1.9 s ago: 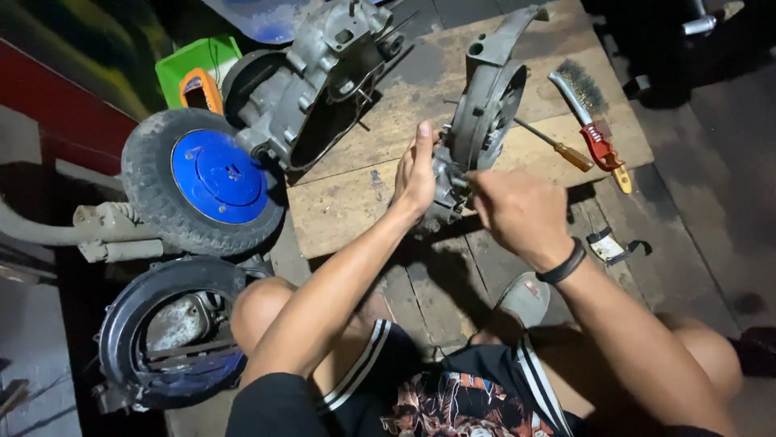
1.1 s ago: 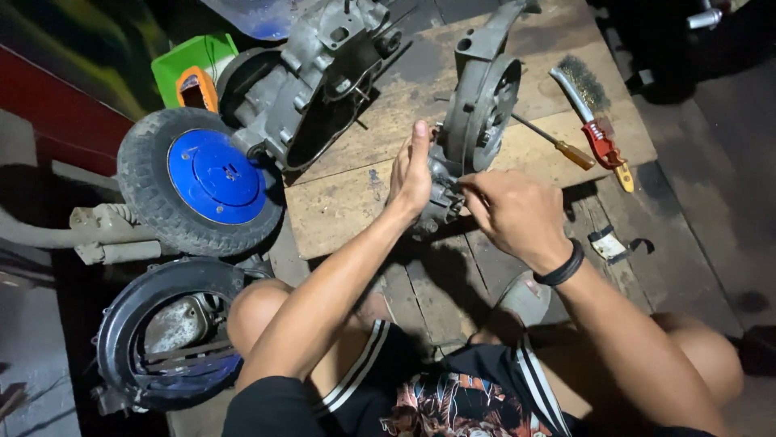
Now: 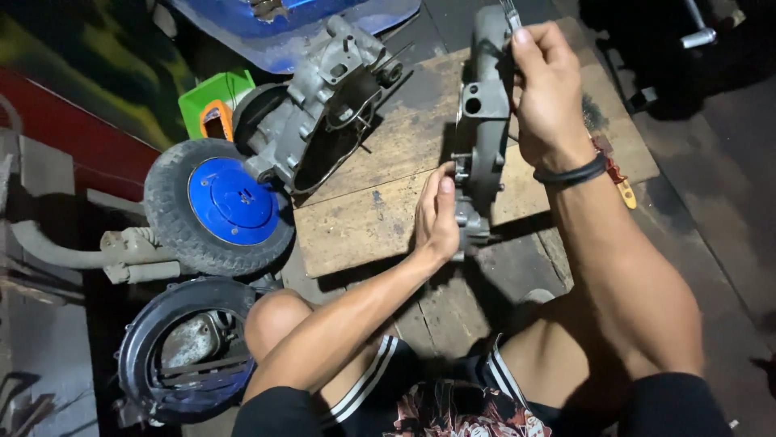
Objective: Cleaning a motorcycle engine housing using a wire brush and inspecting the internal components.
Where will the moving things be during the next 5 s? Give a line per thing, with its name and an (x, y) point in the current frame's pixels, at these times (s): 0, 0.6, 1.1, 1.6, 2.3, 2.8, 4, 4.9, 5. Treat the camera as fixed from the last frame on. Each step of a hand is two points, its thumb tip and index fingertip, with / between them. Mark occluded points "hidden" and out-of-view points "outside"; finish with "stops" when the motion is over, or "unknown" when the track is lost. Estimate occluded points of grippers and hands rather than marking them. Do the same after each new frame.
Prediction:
grey engine crankcase half with round flywheel housing: (483, 131) (487, 104) (559, 128) (474, 162) (398, 171) (377, 172) (335, 173) stops
thin metal scraper blade: (512, 17) outside (620, 6) (452, 80) (472, 48) (486, 152) (417, 153) (394, 159) (392, 171)
left hand: (444, 183)/(454, 165) (483, 159)/(440, 102) (487, 151)/(438, 81) (484, 173)/(441, 128) (376, 189)/(327, 175) (337, 195)/(289, 172) (305, 187)/(265, 136) (322, 190)/(278, 165) (320, 189)/(277, 164)
right hand: (523, 38)/(516, 49) (525, 9)/(529, 1) (627, 12)/(620, 18) (464, 92)/(466, 81) (480, 55)/(475, 39) (484, 159)/(483, 150) (426, 153)/(436, 149) (408, 161)/(410, 157) (406, 173)/(410, 170)

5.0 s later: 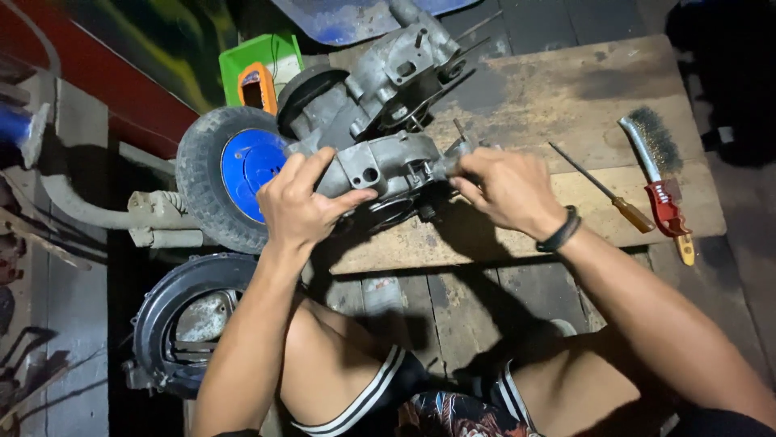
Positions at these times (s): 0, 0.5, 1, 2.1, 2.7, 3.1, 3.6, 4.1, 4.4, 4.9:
grey engine crankcase half with round flywheel housing: (387, 177) (385, 178) (385, 181) (457, 169) (459, 177) stops
thin metal scraper blade: (446, 177) (448, 182) (449, 182) (539, 157) (511, 176) hidden hidden hidden hidden hidden
left hand: (373, 191)/(333, 156) (372, 193)/(331, 159) (372, 194)/(330, 160) (459, 195)/(420, 143) (460, 198)/(425, 146) stops
right hand: (460, 182)/(465, 179) (464, 187)/(472, 185) (465, 189)/(472, 183) (546, 168)/(545, 154) (520, 185)/(527, 179) (525, 176)/(534, 169) (524, 180)/(533, 173) (543, 182)/(547, 169) (525, 188)/(531, 183) (542, 165)/(541, 166)

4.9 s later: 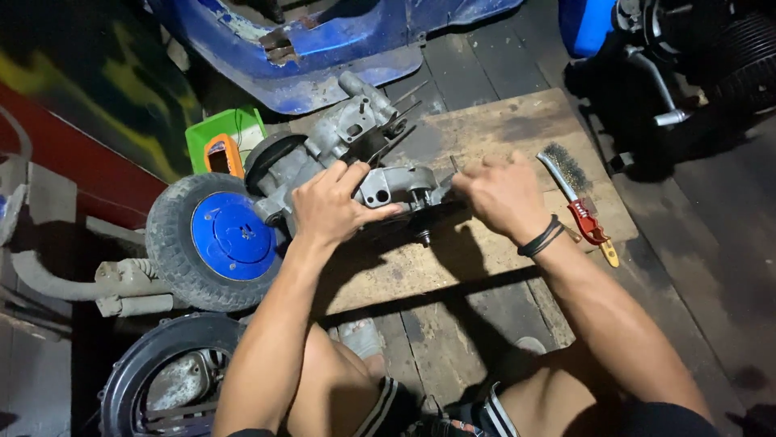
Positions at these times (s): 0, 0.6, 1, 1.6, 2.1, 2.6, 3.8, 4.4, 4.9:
thin metal scraper blade: hidden (462, 177) (510, 160) (497, 149) (491, 159) (466, 172) (495, 169) (519, 168) (518, 169)
left hand: (401, 211)/(365, 172) (400, 217)/(364, 178) (404, 214)/(366, 177) (400, 212)/(364, 180) (401, 213)/(366, 184) (401, 216)/(365, 184) (399, 212)/(363, 180) (396, 214)/(362, 179) (400, 219)/(365, 188)
right hand: (467, 183)/(468, 185) (472, 174)/(476, 172) (519, 176)/(512, 162) (490, 177)/(494, 129) (475, 165)/(484, 177) (465, 176)/(470, 175) (481, 175)/(487, 183) (510, 166)/(507, 168) (507, 168)/(507, 171)

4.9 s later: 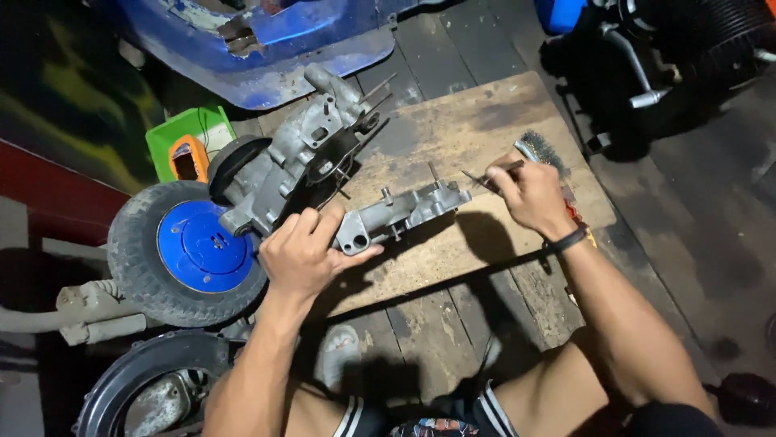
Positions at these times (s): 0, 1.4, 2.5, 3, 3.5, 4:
thin metal scraper blade: (502, 171) (493, 186) (494, 192) (485, 195) (488, 196) (487, 187)
right hand: (492, 172)/(491, 173) (483, 191)/(484, 191) (484, 200)/(483, 193) (476, 206)/(477, 202) (479, 203)/(481, 200) (477, 194)/(480, 188)

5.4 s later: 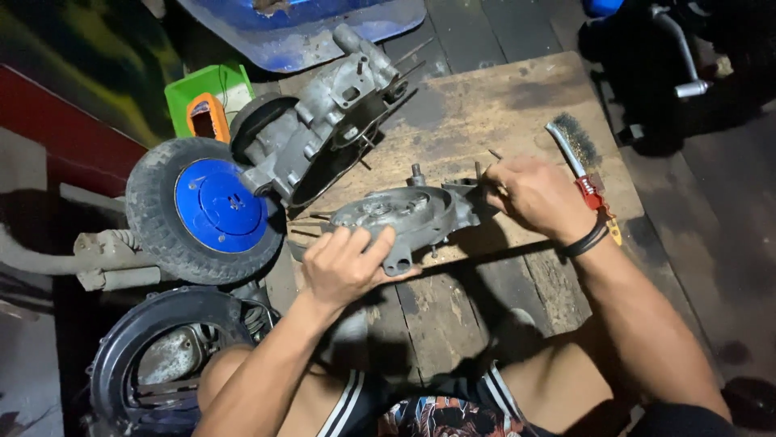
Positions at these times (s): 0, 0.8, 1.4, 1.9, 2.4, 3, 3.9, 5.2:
grey engine crankcase half with round flywheel housing: (394, 221) (418, 206) (416, 205) (417, 207) (418, 209) (415, 208) (418, 208) (418, 214)
thin metal scraper blade: (475, 182) (526, 177) (518, 179) (516, 169) (514, 168) (498, 188) (531, 170) (529, 174)
left hand: (416, 270)/(384, 232) (459, 236)/(446, 205) (463, 243)/(442, 204) (466, 247)/(447, 201) (466, 247)/(443, 204) (465, 245)/(444, 203) (463, 249)/(442, 206) (461, 251)/(443, 210)
right hand: (488, 196)/(497, 182) (524, 182)/(521, 176) (524, 182)/(516, 175) (522, 181)/(519, 177) (517, 181)/(516, 176) (501, 202)/(512, 192) (514, 171)/(519, 182) (510, 175)/(511, 172)

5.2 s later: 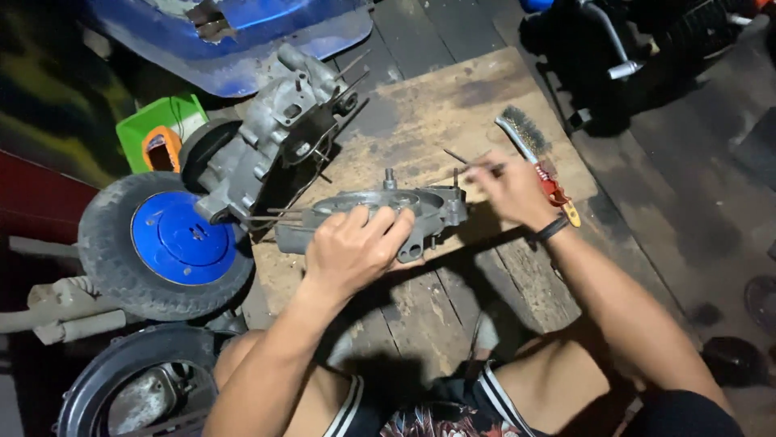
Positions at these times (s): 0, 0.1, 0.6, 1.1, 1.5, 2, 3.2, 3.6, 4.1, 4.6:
thin metal scraper blade: (485, 169) (486, 159) (478, 160) (502, 176) (511, 187) (507, 189) (509, 179) (495, 177) stops
left hand: (420, 250)/(400, 213) (421, 250)/(401, 210) (423, 258)/(402, 210) (422, 261)/(400, 217) (415, 253)/(400, 214) (411, 251)/(399, 216) (366, 277)/(355, 240) (365, 264)/(337, 238) (347, 259)/(346, 237) (365, 269)/(332, 240)
right hand: (467, 172)/(468, 169) (481, 162)/(488, 162) (470, 162)/(472, 157) (492, 184)/(490, 180) (499, 192)/(505, 189) (493, 194)/(493, 192) (498, 182)/(496, 183) (478, 180)/(476, 180) (483, 180)/(481, 176) (490, 180)/(488, 177)

